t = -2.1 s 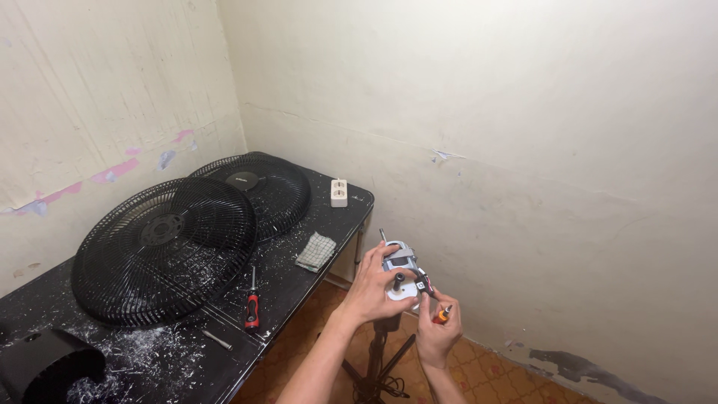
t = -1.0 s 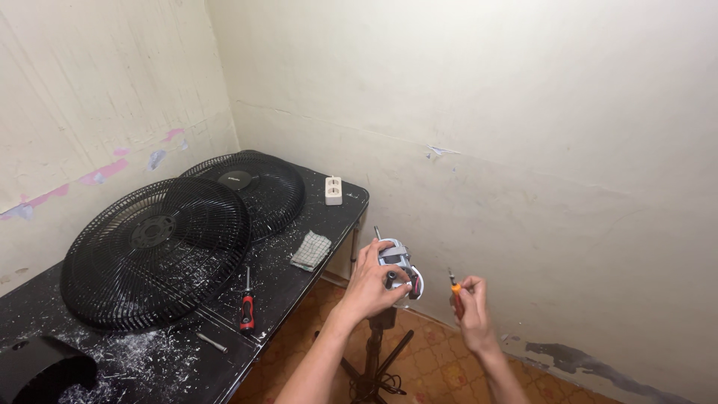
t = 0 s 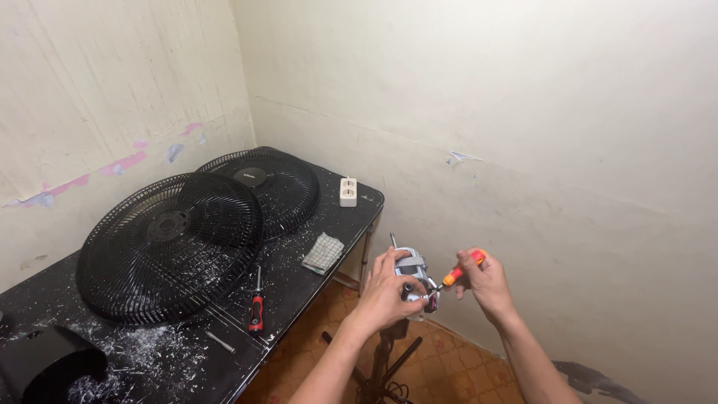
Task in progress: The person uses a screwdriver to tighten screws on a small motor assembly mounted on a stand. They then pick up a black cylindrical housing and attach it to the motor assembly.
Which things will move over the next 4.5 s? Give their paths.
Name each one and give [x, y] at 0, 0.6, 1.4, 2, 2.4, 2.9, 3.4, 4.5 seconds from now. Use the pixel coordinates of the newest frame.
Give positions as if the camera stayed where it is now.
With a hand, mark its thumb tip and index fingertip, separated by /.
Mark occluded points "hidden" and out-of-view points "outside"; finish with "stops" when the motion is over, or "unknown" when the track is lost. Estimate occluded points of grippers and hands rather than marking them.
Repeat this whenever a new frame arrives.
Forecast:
red and orange screwdriver: [455, 273] [448, 263] [441, 263] [449, 264] [451, 269] [454, 275] [455, 276] [463, 288]
right hand: [463, 251]/[457, 261] [440, 246]/[447, 259] [430, 257]/[438, 261] [447, 246]/[445, 253] [438, 272]/[442, 273] [446, 274]/[441, 277] [455, 267]/[445, 280] [458, 280]/[447, 285]

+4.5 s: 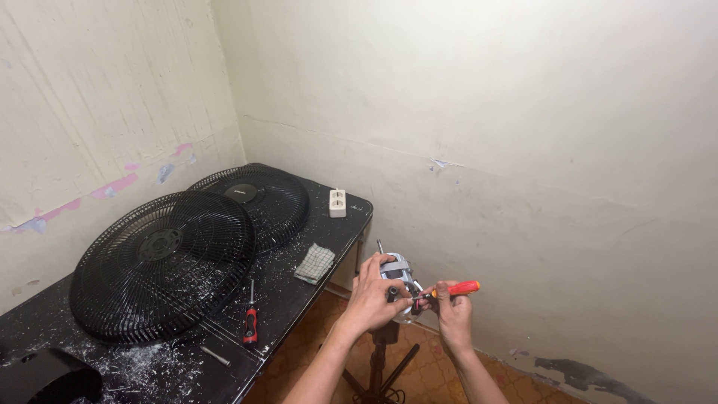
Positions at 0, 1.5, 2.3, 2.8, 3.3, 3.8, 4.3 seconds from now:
red and orange screwdriver: [449, 291] [445, 296] [442, 302] [435, 298] [433, 297] [430, 297] [426, 298]
left hand: [408, 307]/[404, 301] [409, 305]/[405, 296] [407, 304]/[403, 295] [406, 301]/[402, 294] [403, 289]/[401, 282] [404, 284]/[405, 280] [399, 299]/[397, 293]
right hand: [443, 283]/[434, 288] [436, 292]/[425, 289] [420, 307]/[420, 285] [413, 310]/[413, 287] [410, 310]/[411, 288] stops

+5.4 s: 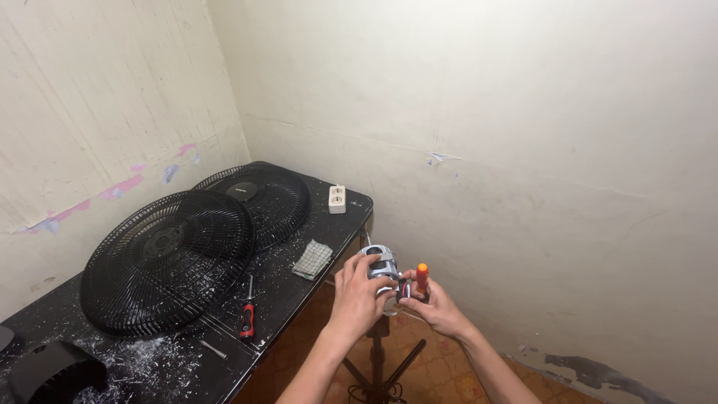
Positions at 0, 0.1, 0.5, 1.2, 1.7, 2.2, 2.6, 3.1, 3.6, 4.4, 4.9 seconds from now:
red and orange screwdriver: [422, 283] [421, 282] [420, 282] [423, 279] [424, 277] [444, 256] [430, 255] [423, 253] stops
left hand: [388, 296]/[392, 286] [384, 296]/[392, 285] [388, 297]/[394, 283] [393, 317]/[397, 311] [402, 302]/[408, 296] stops
right hand: [401, 300]/[401, 277] [400, 300]/[400, 278] [402, 300]/[400, 279] [406, 299]/[404, 280] [406, 296]/[405, 276] [446, 258]/[429, 262] [425, 260]/[429, 244] [415, 256]/[425, 250] [412, 255]/[423, 248] [408, 262]/[413, 255] [412, 258]/[417, 254]

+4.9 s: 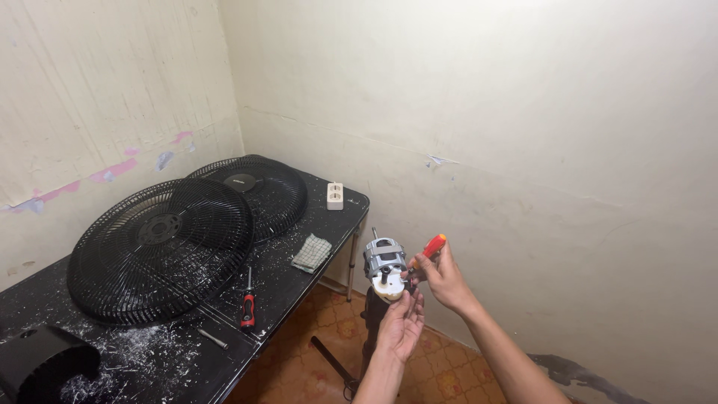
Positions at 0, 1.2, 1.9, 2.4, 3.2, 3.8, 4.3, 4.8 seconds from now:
red and orange screwdriver: [427, 251] [430, 252] [425, 253] [417, 251] [417, 248] [408, 251] stops
right hand: [421, 254]/[425, 251] [418, 253]/[430, 246] [411, 259]/[419, 254] [402, 258]/[416, 247] [404, 258]/[423, 221] [406, 252]/[404, 229] [414, 248]/[400, 225] [406, 250]/[400, 227]

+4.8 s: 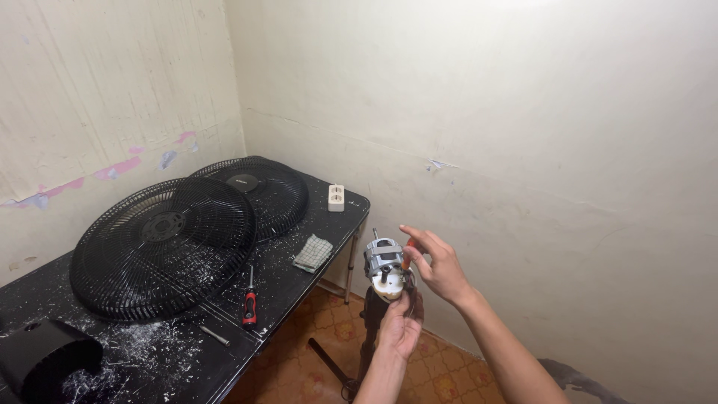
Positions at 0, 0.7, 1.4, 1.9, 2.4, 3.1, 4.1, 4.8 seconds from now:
red and orange screwdriver: [408, 255] [410, 258] [409, 257] [410, 258] [418, 257] [417, 262] [424, 260] [420, 256]
left hand: [404, 292]/[408, 287] [403, 292]/[408, 286] [403, 293]/[408, 288] [401, 294]/[406, 286] [400, 295]/[408, 294] [408, 281]/[401, 251] [409, 282]/[407, 257] [406, 282]/[403, 257]
right hand: [409, 250]/[403, 227] [409, 250]/[403, 230] [412, 253]/[407, 228] [408, 257]/[404, 231] [420, 261]/[418, 232] [415, 269]/[409, 238] [417, 258]/[423, 243] [411, 254]/[421, 249]

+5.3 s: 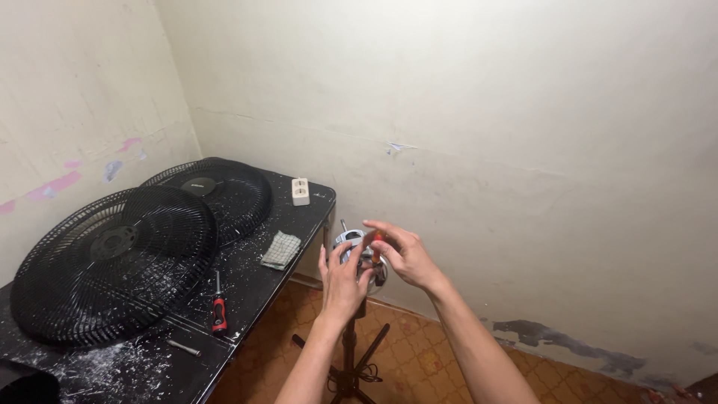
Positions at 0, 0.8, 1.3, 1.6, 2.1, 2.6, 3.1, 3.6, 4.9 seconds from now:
left hand: [373, 269]/[363, 239] [375, 261]/[375, 254] [380, 261]/[378, 254] [382, 273]/[374, 256] [378, 264]/[380, 261] [377, 265]/[376, 258] [378, 264]/[371, 254] [371, 265]/[371, 257] [384, 285]/[363, 246]
right hand: [376, 245]/[366, 225] [381, 244]/[365, 225] [379, 247]/[372, 228] [379, 243]/[372, 232] [377, 247]/[366, 235] [377, 292]/[387, 272] [376, 288]/[381, 269] [374, 289]/[379, 275] [376, 239]/[368, 236]

